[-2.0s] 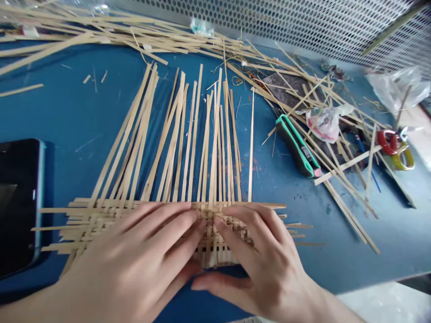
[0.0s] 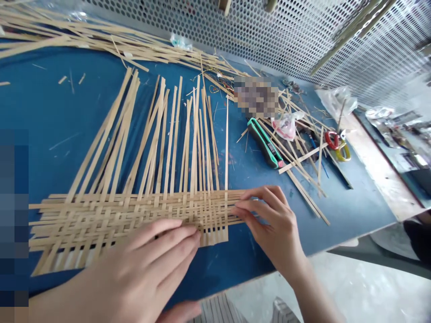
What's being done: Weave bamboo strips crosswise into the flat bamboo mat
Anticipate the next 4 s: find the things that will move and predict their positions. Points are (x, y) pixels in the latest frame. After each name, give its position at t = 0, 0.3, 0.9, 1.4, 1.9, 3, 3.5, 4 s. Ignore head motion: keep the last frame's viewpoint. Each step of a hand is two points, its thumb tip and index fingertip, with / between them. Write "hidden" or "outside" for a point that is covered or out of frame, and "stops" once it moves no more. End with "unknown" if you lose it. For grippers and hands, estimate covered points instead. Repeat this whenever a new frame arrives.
woven bamboo mat: (135, 220) (133, 222) (138, 218) (147, 218) (155, 212) (156, 210) (152, 212) (150, 211)
left hand: (195, 284)/(206, 252) (223, 263)/(229, 223) (233, 259)/(234, 212) (235, 255)/(232, 209) (222, 252)/(229, 215) (225, 242)/(232, 210) (221, 239)/(233, 212) (231, 240)/(233, 210)
right hand: (241, 204)/(236, 211) (246, 202)/(242, 211) (265, 198)/(265, 202) (259, 205)/(264, 203) (259, 198)/(262, 200) (254, 203)/(260, 194) (248, 202)/(260, 195) (256, 187)/(257, 185)

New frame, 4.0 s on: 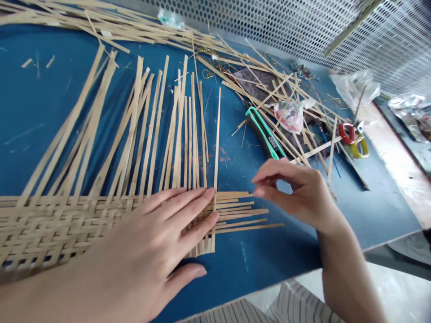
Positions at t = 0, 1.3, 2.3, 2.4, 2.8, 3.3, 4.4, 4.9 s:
left hand: (214, 256)/(221, 217) (192, 236)/(217, 213) (195, 233)/(218, 206) (195, 233)/(220, 207) (195, 233)/(222, 208) (197, 232)/(217, 210) (200, 244)/(215, 213) (145, 281)/(174, 246)
right hand: (249, 191)/(251, 188) (241, 197)/(240, 205) (259, 196)/(236, 216) (259, 197)/(237, 217) (256, 197)/(232, 211) (256, 198)/(235, 212) (253, 203)/(235, 219) (245, 220)/(223, 199)

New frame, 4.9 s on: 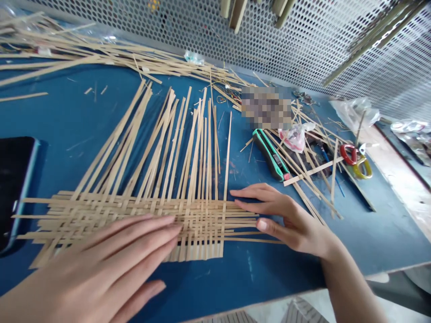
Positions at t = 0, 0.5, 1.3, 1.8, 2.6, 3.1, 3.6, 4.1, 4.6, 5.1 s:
woven bamboo mat: (138, 215) (128, 233) (133, 221) (109, 220) (113, 223) (112, 224) (113, 226) (113, 225) (119, 231) (121, 236)
right hand: (252, 226)/(232, 206) (241, 198)/(228, 176) (83, 248)/(108, 188) (59, 246)/(100, 179) (76, 246)/(85, 189) (86, 227)/(89, 204) (87, 228)/(93, 210) (93, 225)/(94, 218) (158, 166)/(164, 151) (146, 171)/(144, 165)

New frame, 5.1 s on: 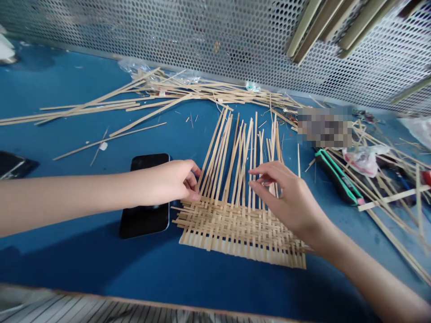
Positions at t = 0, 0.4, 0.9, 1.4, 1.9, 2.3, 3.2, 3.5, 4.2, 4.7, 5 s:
woven bamboo mat: (239, 229) (234, 228) (228, 223) (228, 221) (228, 221) (229, 221) (228, 220) (227, 220) (227, 219) (229, 219) (232, 222)
left hand: (203, 197)/(198, 181) (189, 190)/(192, 184) (196, 198)/(191, 201) (190, 200)/(191, 199) (189, 204)/(189, 204) (190, 203)/(189, 199) (188, 201)/(191, 197) (188, 199)/(192, 197) (188, 199)/(192, 196) (196, 206)/(206, 202) (195, 207)/(204, 206)
right hand: (251, 182)/(246, 176) (209, 198)/(203, 200) (208, 195)/(205, 201) (209, 193)/(206, 200) (211, 193)/(208, 199) (212, 194)/(211, 197) (212, 201)/(204, 202) (213, 202)/(203, 202) (219, 196)/(208, 197) (218, 191)/(212, 193) (222, 191)/(215, 194)

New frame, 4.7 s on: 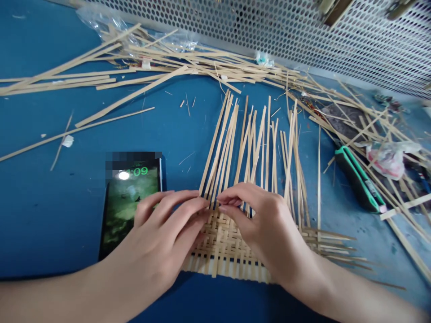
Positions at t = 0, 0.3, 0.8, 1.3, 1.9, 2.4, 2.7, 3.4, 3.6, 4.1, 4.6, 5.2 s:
woven bamboo mat: (239, 240) (244, 247) (245, 250) (245, 248) (245, 249) (244, 250) (245, 251) (241, 256) stops
left hand: (197, 227)/(210, 218) (197, 230)/(208, 225) (205, 229)/(208, 218) (203, 234)/(200, 226) (203, 233)/(207, 227) (208, 239)/(204, 221) (210, 239)/(202, 218) (191, 219)/(184, 219) (190, 218)/(189, 221) (188, 218)/(186, 223) (181, 211)/(189, 217) (192, 206)/(192, 214)
right hand: (224, 203)/(218, 209) (230, 204)/(222, 210) (245, 208)/(232, 212) (237, 209)/(232, 212) (236, 208)/(230, 212) (233, 209)/(229, 211) (232, 210)/(227, 212) (212, 234)/(203, 211) (213, 231)/(205, 210) (218, 221)/(204, 217) (219, 221)/(206, 217) (215, 212)/(206, 213)

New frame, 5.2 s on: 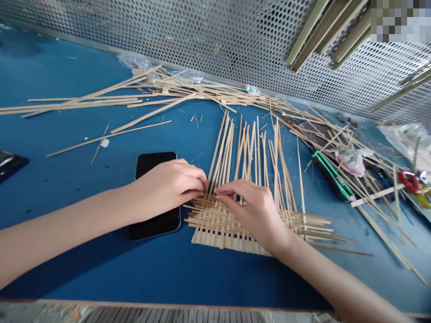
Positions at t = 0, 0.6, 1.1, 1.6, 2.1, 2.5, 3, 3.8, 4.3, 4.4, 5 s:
woven bamboo mat: (241, 224) (241, 224) (243, 219) (243, 216) (243, 216) (243, 216) (242, 216) (241, 217) (240, 217) (239, 217) (252, 223)
left hand: (204, 188)/(202, 198) (216, 210)/(213, 200) (219, 216)/(221, 201) (216, 208)/(218, 199) (216, 208)/(217, 194) (218, 208)/(217, 192) (218, 210)/(217, 194) (221, 212)/(218, 193) (223, 220)/(214, 199) (222, 216)/(216, 199) (211, 188)/(210, 192)
right hand: (221, 194)/(215, 193) (228, 194)/(216, 193) (244, 197)/(235, 191) (234, 205)/(225, 205) (232, 209)/(222, 206) (231, 207)/(219, 210) (233, 202)/(222, 215) (226, 205)/(220, 209) (246, 186)/(240, 182) (252, 182)/(247, 174) (287, 174)/(285, 168)

